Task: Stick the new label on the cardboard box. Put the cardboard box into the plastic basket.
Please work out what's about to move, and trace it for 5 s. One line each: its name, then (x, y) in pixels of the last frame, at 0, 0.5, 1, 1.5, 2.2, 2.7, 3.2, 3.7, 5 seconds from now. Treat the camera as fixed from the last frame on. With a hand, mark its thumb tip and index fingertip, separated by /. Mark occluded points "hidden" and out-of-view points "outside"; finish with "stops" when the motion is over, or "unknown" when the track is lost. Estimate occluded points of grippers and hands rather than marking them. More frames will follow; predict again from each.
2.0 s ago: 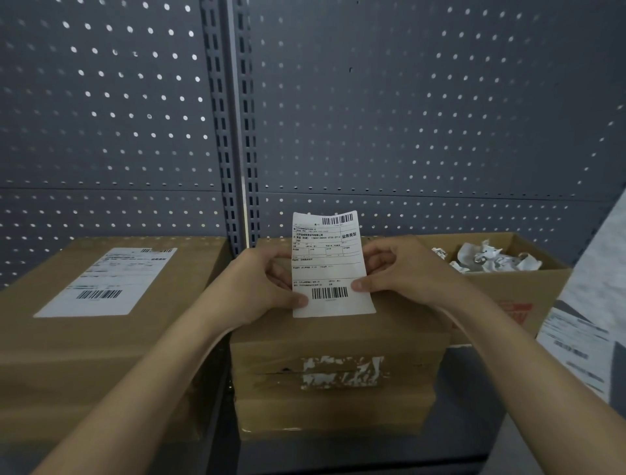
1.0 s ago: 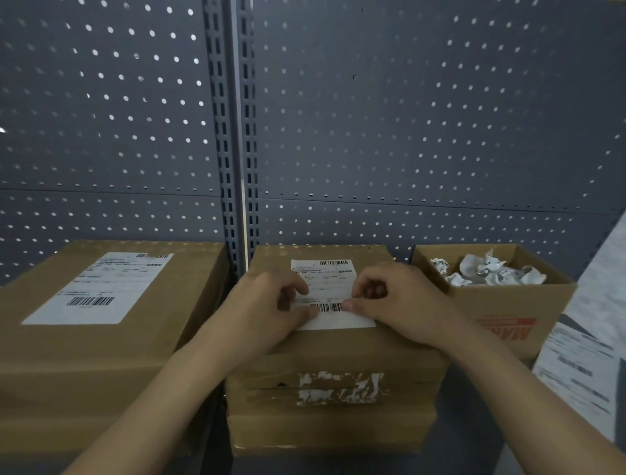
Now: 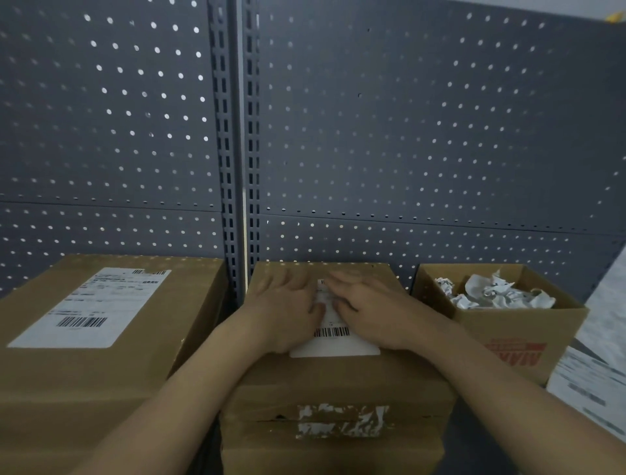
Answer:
new white shipping label: (331, 318) (328, 317) (328, 317) (328, 317) (328, 317) (328, 317) (332, 317) (354, 331) outside
flat cardboard box with white label residue: (335, 356) (335, 356) (335, 356) (335, 356) (335, 356) (335, 356) (337, 343) (357, 358) outside
left hand: (323, 302)/(315, 275) (324, 304)/(313, 271) (317, 289)/(310, 272) (312, 305)/(304, 274) (321, 312)/(315, 279) (289, 299)/(262, 258) (296, 318)/(279, 315) (294, 319)/(282, 293) outside
right hand: (330, 298)/(321, 282) (330, 300)/(327, 270) (344, 285)/(340, 261) (333, 307)/(331, 278) (332, 309)/(318, 286) (395, 282)/(399, 262) (401, 302)/(388, 305) (456, 324)/(443, 324) unknown

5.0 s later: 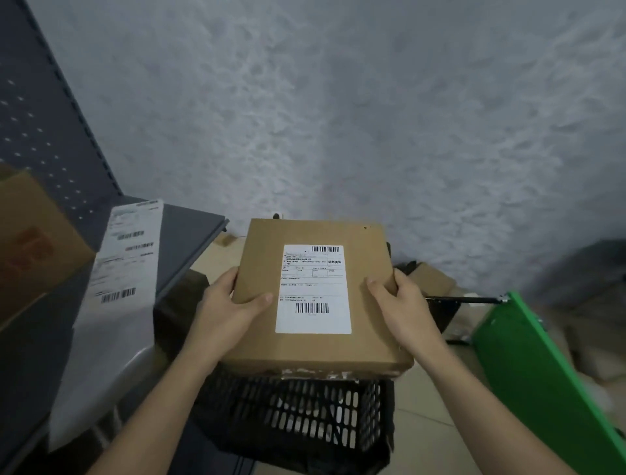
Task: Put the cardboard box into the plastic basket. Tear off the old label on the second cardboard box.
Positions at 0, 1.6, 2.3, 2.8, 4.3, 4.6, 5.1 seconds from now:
new white shipping label: (314, 288) (305, 346) (302, 341) (297, 327) hidden hidden hidden
flat cardboard box with white label residue: (315, 298) (309, 346) (307, 341) (301, 332) hidden hidden hidden
left hand: (271, 292)/(263, 273) (286, 345)/(271, 325) (291, 336)/(271, 313) (285, 290)/(281, 276) outside outside outside
right hand: (371, 274)/(371, 271) (339, 347)/(346, 349) (330, 332)/(348, 327) (309, 286)/(314, 278) outside outside outside

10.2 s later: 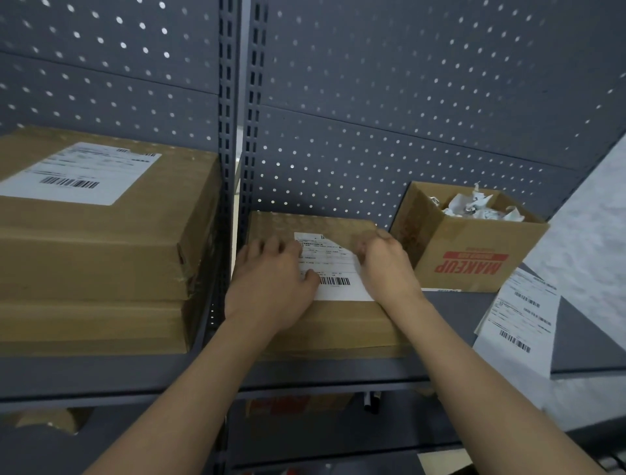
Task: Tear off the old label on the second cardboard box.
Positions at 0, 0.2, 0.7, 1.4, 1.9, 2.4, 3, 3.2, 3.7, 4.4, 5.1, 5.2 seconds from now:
right hand: (368, 253)/(362, 254) (367, 253)/(359, 252) (350, 249)/(355, 258) (361, 253)/(354, 255) (363, 252)/(354, 255) (367, 245)/(362, 250) (359, 240)/(357, 221) (362, 233)/(342, 255) (350, 260)/(345, 263) (353, 252)/(350, 258) (371, 239)/(361, 217) (375, 240)/(363, 213)

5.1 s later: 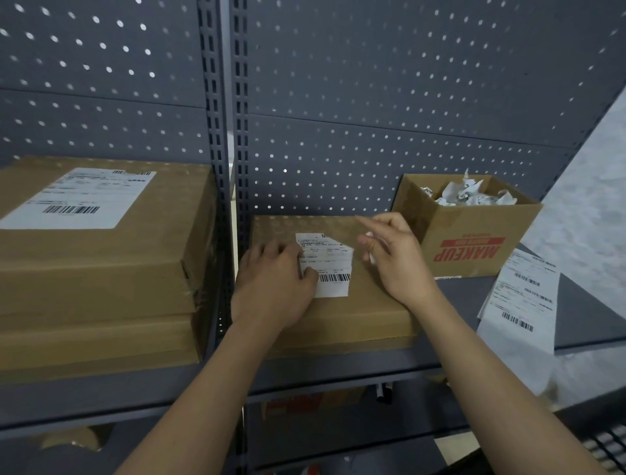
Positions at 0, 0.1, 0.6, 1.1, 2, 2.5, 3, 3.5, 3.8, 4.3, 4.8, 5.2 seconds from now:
left hand: (309, 264)/(299, 249) (308, 265)/(299, 248) (308, 265)/(298, 248) (308, 264)/(299, 247) (296, 263)/(297, 248) (296, 263)/(297, 248) (296, 263)/(298, 248) (297, 263)/(298, 247) (294, 261)/(297, 247) stops
right hand: (368, 236)/(356, 215) (372, 236)/(358, 211) (365, 222)/(368, 253) (383, 240)/(358, 229) (363, 244)/(356, 242) (362, 242)/(356, 240) (361, 246)/(353, 251) (363, 242)/(360, 250) (360, 249)/(359, 239) (362, 240)/(360, 250) (360, 254)/(359, 250) (360, 247)/(357, 251)

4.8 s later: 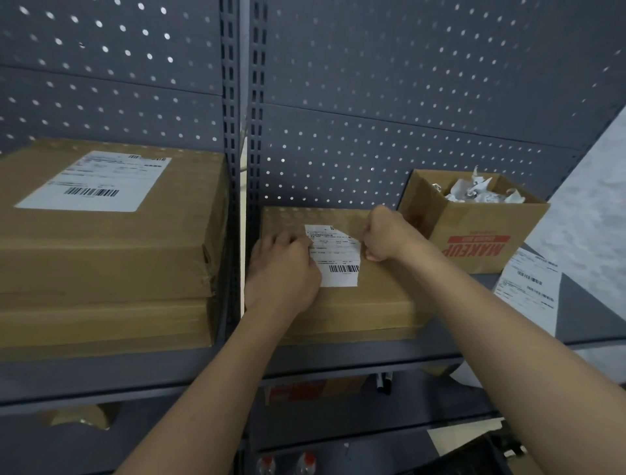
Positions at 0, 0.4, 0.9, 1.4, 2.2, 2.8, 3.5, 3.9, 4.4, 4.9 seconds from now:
right hand: (369, 247)/(368, 243) (369, 240)/(366, 244) (375, 237)/(370, 243) (363, 238)/(364, 239) (358, 235)/(367, 246) (363, 236)/(368, 248) (365, 231)/(368, 248) (358, 237)/(368, 245) (369, 236)/(368, 247) (365, 236)/(370, 248)

